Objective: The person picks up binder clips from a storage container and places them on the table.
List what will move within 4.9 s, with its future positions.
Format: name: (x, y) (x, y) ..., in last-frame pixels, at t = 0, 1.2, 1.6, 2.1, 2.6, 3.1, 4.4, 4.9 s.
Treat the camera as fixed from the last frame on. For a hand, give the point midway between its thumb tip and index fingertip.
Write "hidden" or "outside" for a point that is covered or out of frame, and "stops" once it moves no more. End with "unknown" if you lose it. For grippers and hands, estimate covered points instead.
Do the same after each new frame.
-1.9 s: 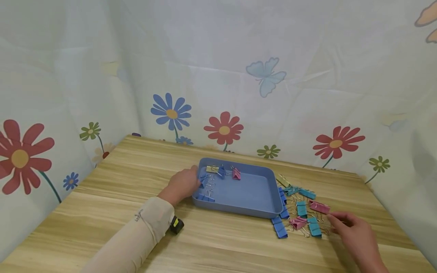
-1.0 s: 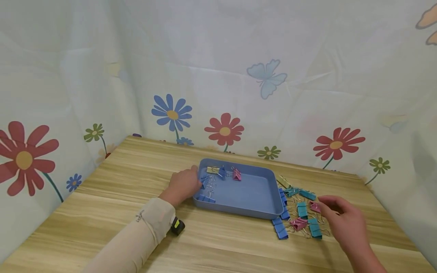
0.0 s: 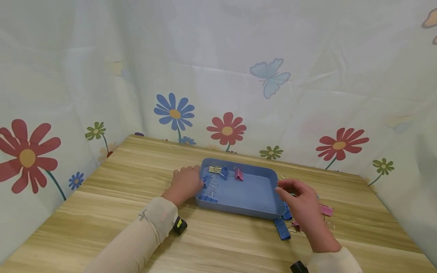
blue binder clip: (208, 199) (208, 199) (208, 199) (208, 199) (208, 199) (208, 196) (238, 199) (252, 211)
right hand: (278, 183) (235, 181) (225, 181) (213, 182) (210, 185) (213, 184) (250, 191) (264, 201)

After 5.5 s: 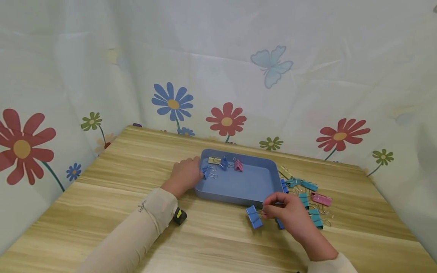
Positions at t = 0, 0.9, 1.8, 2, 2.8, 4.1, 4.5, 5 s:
right hand: (265, 204) (268, 207) (271, 201) (271, 197) (249, 178) (219, 163) (215, 163) (213, 165)

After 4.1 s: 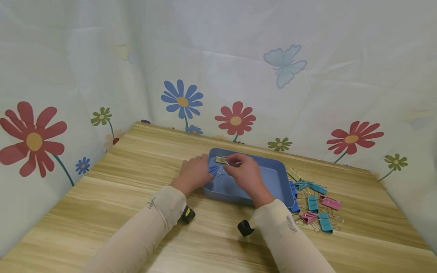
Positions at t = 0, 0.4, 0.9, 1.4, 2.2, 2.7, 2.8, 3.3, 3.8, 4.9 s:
blue binder clip: (214, 169) (214, 169) (214, 169) (213, 170) (222, 171) (230, 175) (232, 177) (254, 192) (273, 206) (307, 230)
right hand: (228, 162) (224, 162) (221, 164) (221, 165) (231, 164) (242, 170) (246, 172) (269, 188) (289, 202) (320, 224)

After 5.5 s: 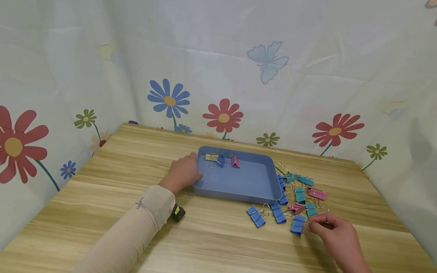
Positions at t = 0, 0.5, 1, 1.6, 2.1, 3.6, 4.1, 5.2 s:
right hand: (308, 219) (306, 218) (305, 216) (308, 207) (287, 195) (237, 152) (238, 150) (232, 153)

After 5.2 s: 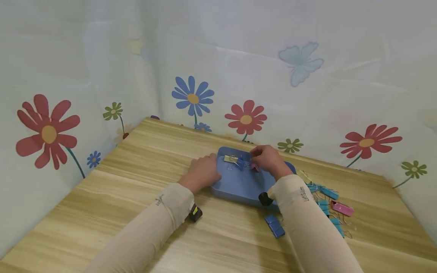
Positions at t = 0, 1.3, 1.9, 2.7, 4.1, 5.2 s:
pink binder clip: (255, 167) (261, 169) (270, 171) (287, 184) (301, 242) (300, 239)
right hand: (253, 156) (263, 160) (274, 162) (297, 180) (307, 240) (304, 244)

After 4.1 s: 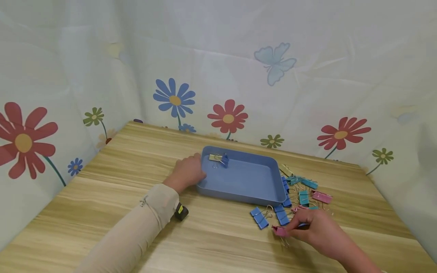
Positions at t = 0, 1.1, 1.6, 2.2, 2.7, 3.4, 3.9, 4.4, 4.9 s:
right hand: (285, 228) (283, 233) (281, 232) (273, 220) (258, 208) (246, 181) (242, 167) (239, 160) (236, 152)

